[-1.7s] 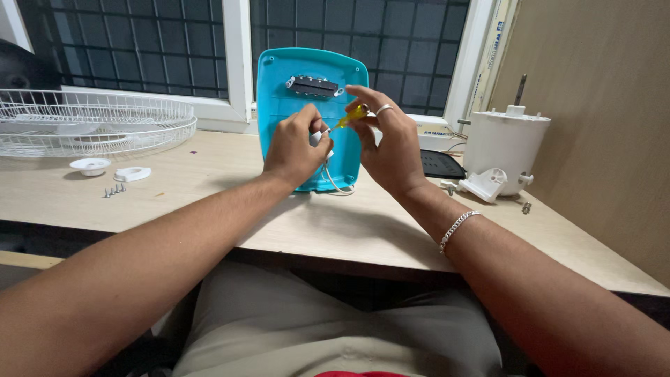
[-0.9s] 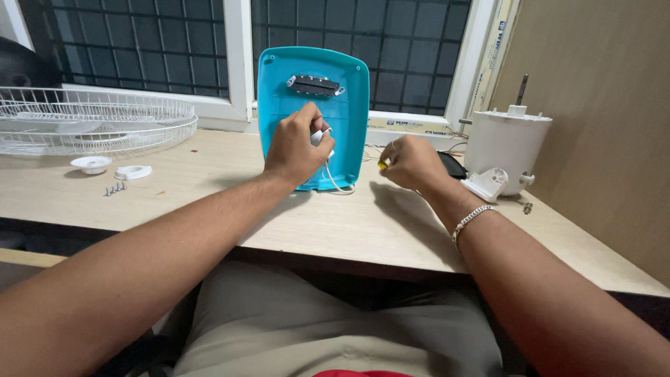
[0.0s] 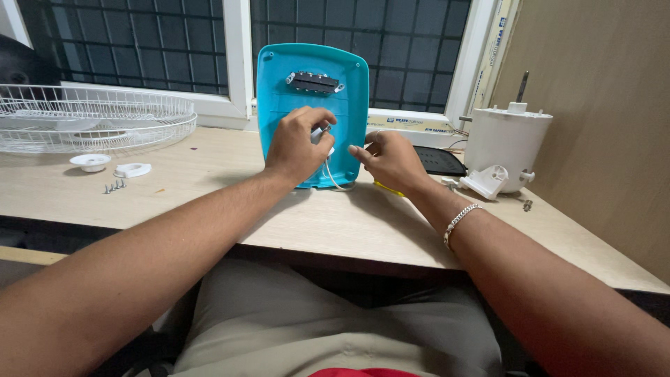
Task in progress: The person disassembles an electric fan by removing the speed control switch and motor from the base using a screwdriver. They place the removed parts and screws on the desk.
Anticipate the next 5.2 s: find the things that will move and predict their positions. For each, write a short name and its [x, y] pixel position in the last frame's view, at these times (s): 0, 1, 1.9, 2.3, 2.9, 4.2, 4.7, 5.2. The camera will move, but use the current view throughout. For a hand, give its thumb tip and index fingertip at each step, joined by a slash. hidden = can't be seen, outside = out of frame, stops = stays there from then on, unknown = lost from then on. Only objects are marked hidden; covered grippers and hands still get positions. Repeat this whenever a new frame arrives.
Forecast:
white cylindrical capacitor with wires: [322, 140] [328, 148] [326, 147] [325, 145] [328, 148] [328, 150] [312, 174] [312, 174]
left hand: [326, 134]/[333, 125] [332, 131]/[331, 128] [336, 130]/[324, 131] [338, 135]/[325, 128] [330, 131]/[323, 129] [331, 129]/[320, 138] [331, 123]/[321, 131] [344, 132]/[338, 129]
right hand: [351, 150]/[363, 146] [358, 157]/[365, 151] [354, 155]/[362, 150] [354, 156]/[361, 150] [353, 157]/[361, 151] [353, 156]/[362, 149] [352, 155]/[360, 150] [350, 135]/[351, 135]

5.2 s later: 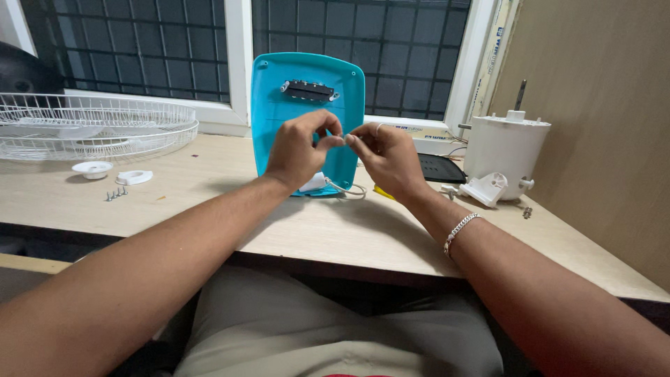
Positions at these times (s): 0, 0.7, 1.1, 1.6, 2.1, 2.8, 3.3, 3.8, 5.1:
small metal screw: [343, 139] [348, 147] [348, 138] [339, 132] [220, 157] [101, 197] [105, 201] stops
left hand: [343, 140]/[338, 137] [349, 149]/[343, 135] [349, 145]/[346, 134] [336, 134]/[340, 129] [216, 166]/[210, 153] [96, 201]/[86, 195] [87, 194]/[84, 184] [296, 161]/[290, 153] [320, 179]/[320, 156]
right hand: [349, 143]/[350, 143] [352, 143]/[357, 147] [351, 141]/[351, 141] [345, 135]/[342, 131] [248, 176]/[230, 151] [147, 200]/[141, 175] [147, 206]/[151, 190] [320, 203]/[298, 197] [363, 174]/[371, 177]

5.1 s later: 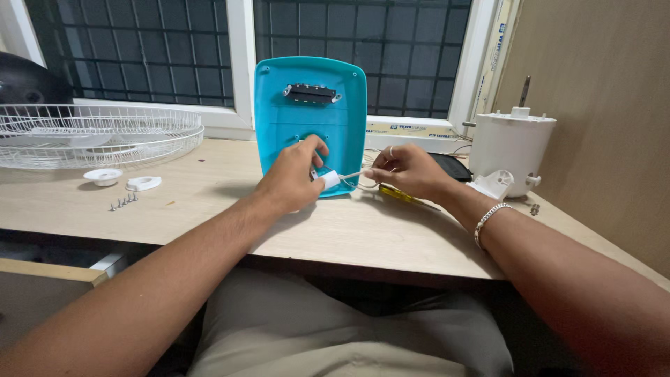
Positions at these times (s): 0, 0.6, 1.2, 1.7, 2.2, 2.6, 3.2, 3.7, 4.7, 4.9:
teal plastic fan base: [311, 125] [311, 125] [305, 125] [295, 123] [291, 122] [295, 123] [246, 121] [261, 116] [253, 117] [259, 117]
white cylindrical capacitor with wires: [328, 180] [339, 158] [371, 144] [376, 148] [368, 181] [406, 143] [390, 153] [386, 158] [380, 175] [381, 177]
left hand: [323, 181]/[322, 157] [333, 154]/[328, 143] [338, 191]/[334, 179] [325, 198]/[322, 187] [327, 196]/[315, 189] [324, 198]/[314, 192] [302, 158]/[299, 149] [316, 164]/[310, 161] [306, 157]/[304, 151] [313, 156]/[309, 152]
right hand: [365, 175]/[374, 177] [361, 174]/[370, 154] [368, 156]/[377, 134] [373, 158]/[379, 152] [364, 190]/[371, 172] [400, 152]/[409, 142] [382, 162]/[392, 147] [378, 167]/[388, 152] [381, 186]/[383, 168] [375, 176]/[377, 155]

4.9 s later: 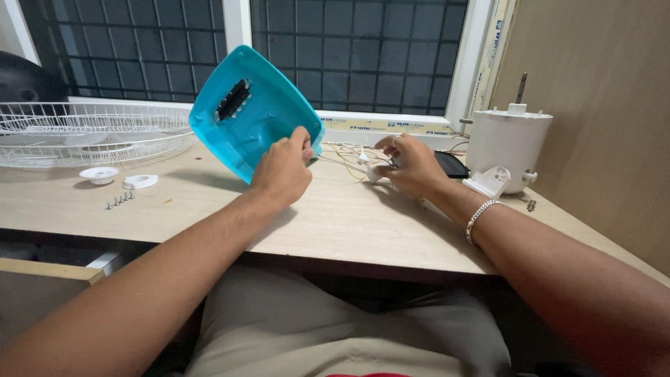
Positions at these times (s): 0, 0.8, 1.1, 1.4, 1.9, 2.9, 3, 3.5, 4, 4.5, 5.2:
teal plastic fan base: [255, 114] [272, 112] [292, 114] [304, 121] [298, 122] [329, 125] [330, 126] [339, 121] [341, 121] [328, 130] [297, 140]
yellow-handled screwdriver: [414, 194] [414, 194] [414, 194] [414, 194] [413, 174] [410, 132] [420, 127] [427, 139] [436, 131] [418, 146] [393, 174]
left hand: [309, 154]/[306, 149] [322, 169]/[315, 166] [331, 188]/[316, 184] [330, 198]/[317, 186] [291, 137]/[269, 117] [281, 158]/[269, 144] [281, 157]/[269, 144] [283, 139]/[277, 135] [284, 122]/[259, 126] [276, 129]/[254, 114] [329, 156]/[331, 134]
right hand: [372, 174]/[374, 153] [400, 152]/[413, 142] [390, 163]/[390, 133] [378, 167]/[378, 150] [393, 189]/[422, 185] [402, 135]/[403, 126] [403, 132]/[404, 131] [409, 119]/[395, 133] [420, 105]/[410, 118] [392, 143]/[393, 145] [358, 185]/[369, 186]

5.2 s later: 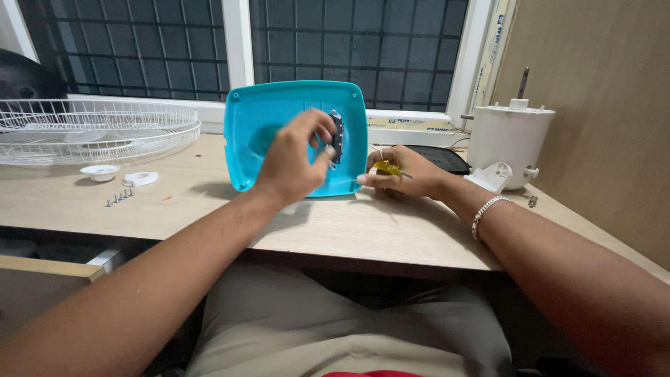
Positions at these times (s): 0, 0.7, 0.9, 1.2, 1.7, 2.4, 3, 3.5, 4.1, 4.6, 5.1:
teal plastic fan base: [296, 137] [299, 136] [291, 138] [281, 139] [282, 141] [284, 142] [284, 143] [285, 150] [286, 151] stops
yellow-handled screwdriver: [392, 170] [401, 161] [402, 160] [404, 141] [403, 114] [378, 108] [394, 134] [401, 123] [394, 102] [382, 110] [399, 71]
left hand: [329, 153]/[331, 131] [338, 178]/[339, 148] [338, 169]/[328, 149] [331, 156]/[303, 129] [333, 165]/[308, 140] [321, 135]/[313, 128] [332, 143]/[313, 78] [342, 146]/[313, 91] [332, 144]/[311, 94] [333, 146]/[317, 94] [337, 145]/[319, 94]
right hand: [358, 183]/[369, 183] [373, 161]/[378, 161] [379, 168]/[381, 156] [384, 141]/[378, 140] [387, 128]/[390, 104] [377, 108]/[381, 108] [374, 116]/[376, 130] [382, 106]/[385, 113] [394, 78]/[400, 86] [378, 95]/[398, 83] [404, 44]/[425, 34]

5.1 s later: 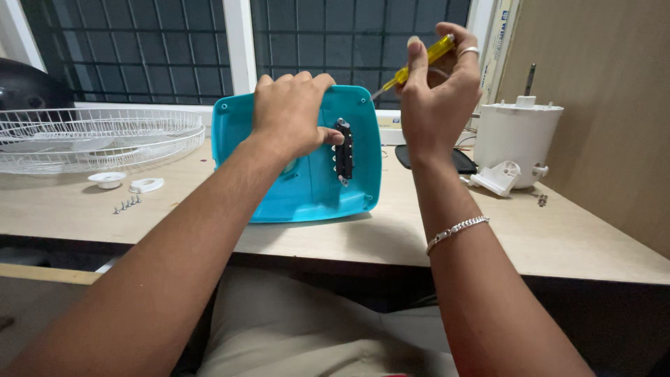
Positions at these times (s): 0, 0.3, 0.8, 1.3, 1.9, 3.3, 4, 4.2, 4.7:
yellow-handled screwdriver: [408, 70] [386, 108] [379, 108] [376, 111] [374, 110] [367, 105] stops
right hand: [413, 42]/[435, 31] [379, 93]/[400, 79] [372, 97]/[395, 87] [369, 101]/[391, 96] [363, 104]/[388, 95] [364, 103]/[383, 73] [357, 107]/[376, 68] [360, 104]/[394, 65] [362, 103]/[374, 73]

